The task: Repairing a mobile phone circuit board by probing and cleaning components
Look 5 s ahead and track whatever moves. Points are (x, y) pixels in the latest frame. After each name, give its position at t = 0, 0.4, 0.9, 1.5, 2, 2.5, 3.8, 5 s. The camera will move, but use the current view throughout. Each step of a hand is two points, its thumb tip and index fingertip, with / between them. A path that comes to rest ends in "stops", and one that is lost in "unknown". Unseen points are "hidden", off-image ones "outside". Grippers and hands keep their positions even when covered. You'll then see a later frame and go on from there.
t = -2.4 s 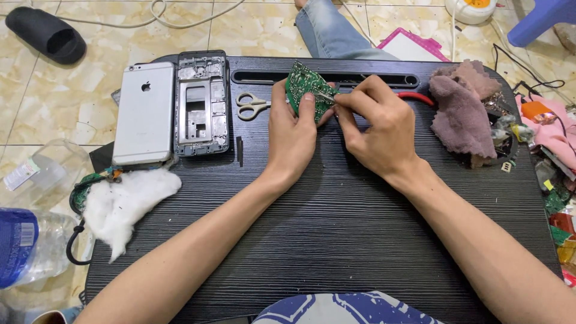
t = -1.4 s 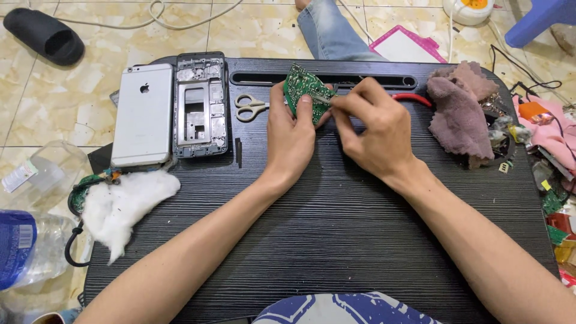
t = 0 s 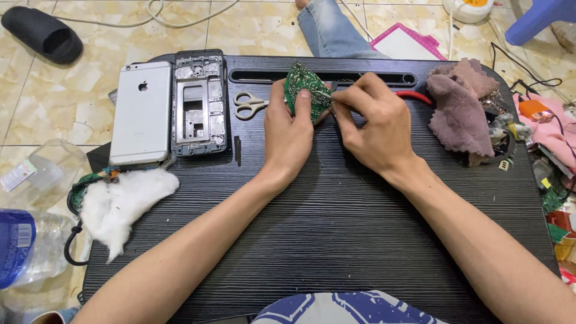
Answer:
metal tweezers: (328, 97) (328, 100) (328, 98) (328, 99) (327, 98) (325, 101) (347, 102) (334, 103)
left hand: (302, 89)/(299, 77) (300, 91)/(295, 80) (296, 91)/(294, 81) (297, 90)/(297, 80) (295, 90)/(293, 78) (289, 90)/(287, 77) (295, 87)/(292, 65) (297, 85)/(293, 59)

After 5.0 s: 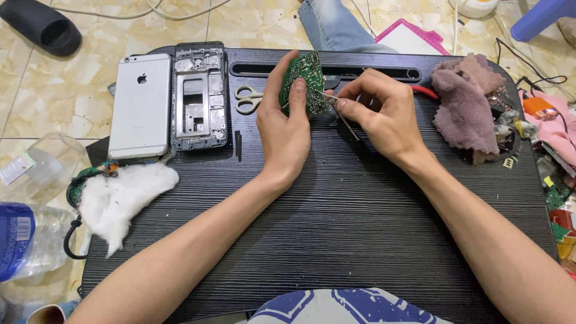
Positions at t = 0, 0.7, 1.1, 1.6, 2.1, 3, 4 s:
metal tweezers: (337, 98) (335, 99) (337, 97) (339, 93) (338, 96) (345, 86) (342, 87)
left hand: (299, 79)/(296, 52) (297, 78)/(299, 57) (293, 80)/(294, 62) (301, 80)/(299, 67) (298, 81)/(298, 63) (303, 83)/(296, 65) (323, 91)/(307, 75)
right hand: (338, 103)/(341, 103) (335, 100)/(338, 103) (339, 99)/(341, 102) (340, 96)/(340, 98) (341, 99)/(339, 95) (348, 91)/(346, 85) (346, 91)/(345, 87)

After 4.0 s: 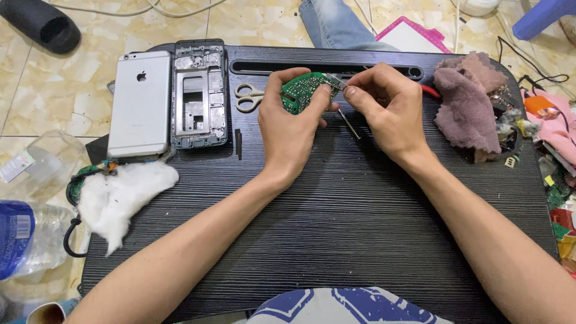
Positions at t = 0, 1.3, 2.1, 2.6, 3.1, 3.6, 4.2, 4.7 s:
metal tweezers: (343, 85) (349, 79) (345, 82) (344, 83) (355, 87) (338, 103) (331, 121) (348, 91)
left hand: (324, 89)/(308, 73) (307, 74)/(313, 63) (308, 77)/(309, 62) (315, 87)/(301, 69) (301, 84)/(294, 68) (290, 79)/(291, 63) (292, 78)/(285, 63) (286, 80)/(278, 66)
right hand: (347, 89)/(346, 85) (356, 83)/(353, 87) (350, 87)/(349, 89) (349, 88)/(348, 82) (349, 83)/(351, 81) (341, 100)/(342, 103) (326, 121)/(323, 118) (355, 93)/(352, 89)

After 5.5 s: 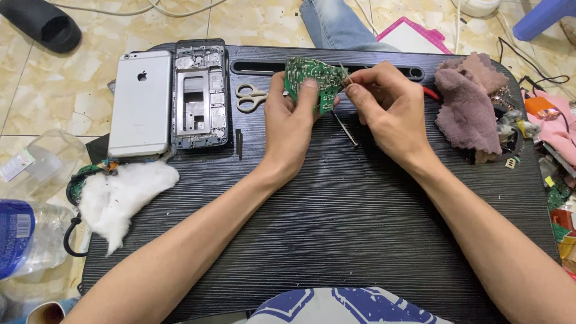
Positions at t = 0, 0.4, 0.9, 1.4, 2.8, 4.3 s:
metal tweezers: (347, 79) (344, 87) (342, 88) (340, 87) (337, 84) (335, 87)
left hand: (312, 81)/(307, 71) (318, 94)/(296, 84) (325, 86)/(325, 63) (327, 87)/(329, 65) (318, 87)/(307, 67) (325, 87)/(325, 72)
right hand: (350, 86)/(347, 81) (347, 94)/(345, 91) (348, 95)/(345, 101) (345, 94)/(344, 103) (337, 90)/(345, 94) (334, 93)/(343, 101)

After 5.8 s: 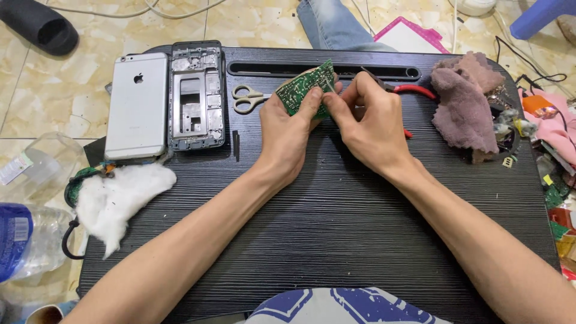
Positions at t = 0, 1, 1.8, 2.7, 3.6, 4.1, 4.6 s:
left hand: (327, 85)/(324, 75) (325, 88)/(326, 70) (325, 90)/(328, 66) (324, 90)/(327, 67) (325, 90)/(327, 68) (329, 92)/(333, 67) (320, 93)/(323, 70)

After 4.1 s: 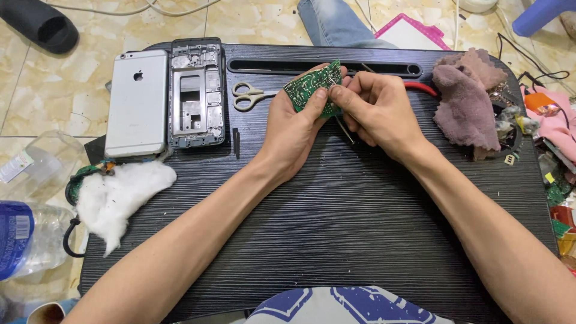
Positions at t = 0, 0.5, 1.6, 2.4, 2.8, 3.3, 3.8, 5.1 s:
left hand: (329, 89)/(333, 64) (320, 90)/(323, 68) (324, 89)/(326, 66) (324, 88)/(324, 70) (325, 91)/(328, 66) (323, 89)/(327, 67) (322, 88)/(323, 67) (315, 88)/(306, 68)
right hand: (331, 87)/(342, 107) (327, 89)/(342, 102) (325, 88)/(337, 105) (324, 90)/(341, 103) (326, 90)/(340, 106) (327, 90)/(340, 106) (326, 88)/(343, 105) (339, 88)/(331, 76)

